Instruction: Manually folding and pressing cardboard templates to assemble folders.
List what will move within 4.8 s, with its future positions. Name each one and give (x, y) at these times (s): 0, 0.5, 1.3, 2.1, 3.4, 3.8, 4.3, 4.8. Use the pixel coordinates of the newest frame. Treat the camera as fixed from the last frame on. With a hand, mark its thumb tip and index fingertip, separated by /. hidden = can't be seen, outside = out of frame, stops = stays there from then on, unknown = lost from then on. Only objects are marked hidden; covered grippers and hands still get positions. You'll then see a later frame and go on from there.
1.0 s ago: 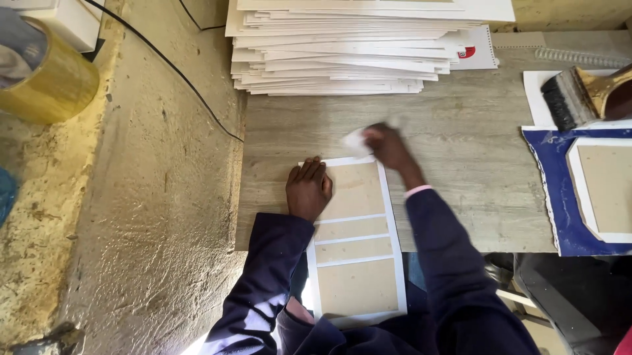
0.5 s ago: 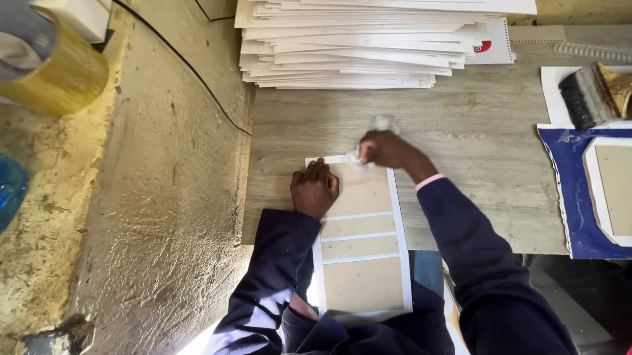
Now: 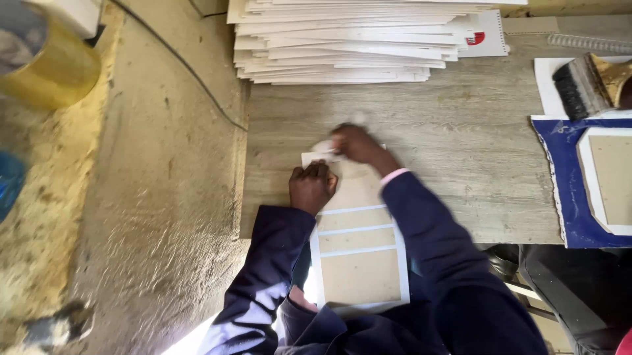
white paper-covered cardboard folder: (357, 230) (360, 237) (349, 142) (346, 152) (342, 155) (347, 156) (359, 167) (358, 167)
crumpled white cloth: (340, 137) (455, 148) (472, 144) (380, 152) (422, 143) (404, 172) (395, 133) (390, 208)
left hand: (327, 173)/(325, 172) (312, 250)/(316, 245) (370, 205)/(381, 172) (347, 149)/(321, 129) (347, 150)/(319, 129) (346, 138)/(320, 117) (358, 153)/(338, 129) (350, 151)/(334, 129)
right hand: (335, 152)/(338, 149) (439, 152)/(443, 154) (465, 150)/(466, 144) (361, 154)/(365, 153) (410, 131)/(416, 134) (384, 173)/(388, 176) (375, 129)/(378, 134) (371, 213)/(373, 216)

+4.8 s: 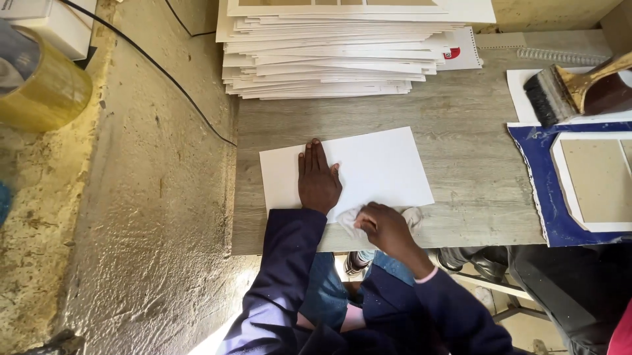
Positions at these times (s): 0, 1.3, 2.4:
crumpled white cloth: (378, 219) (320, 140) (418, 142)
left hand: (336, 165)/(319, 144) (311, 176)/(301, 154) (314, 177)/(303, 155)
right hand: (360, 224)/(361, 227) (318, 147)/(319, 151) (409, 141)/(417, 145)

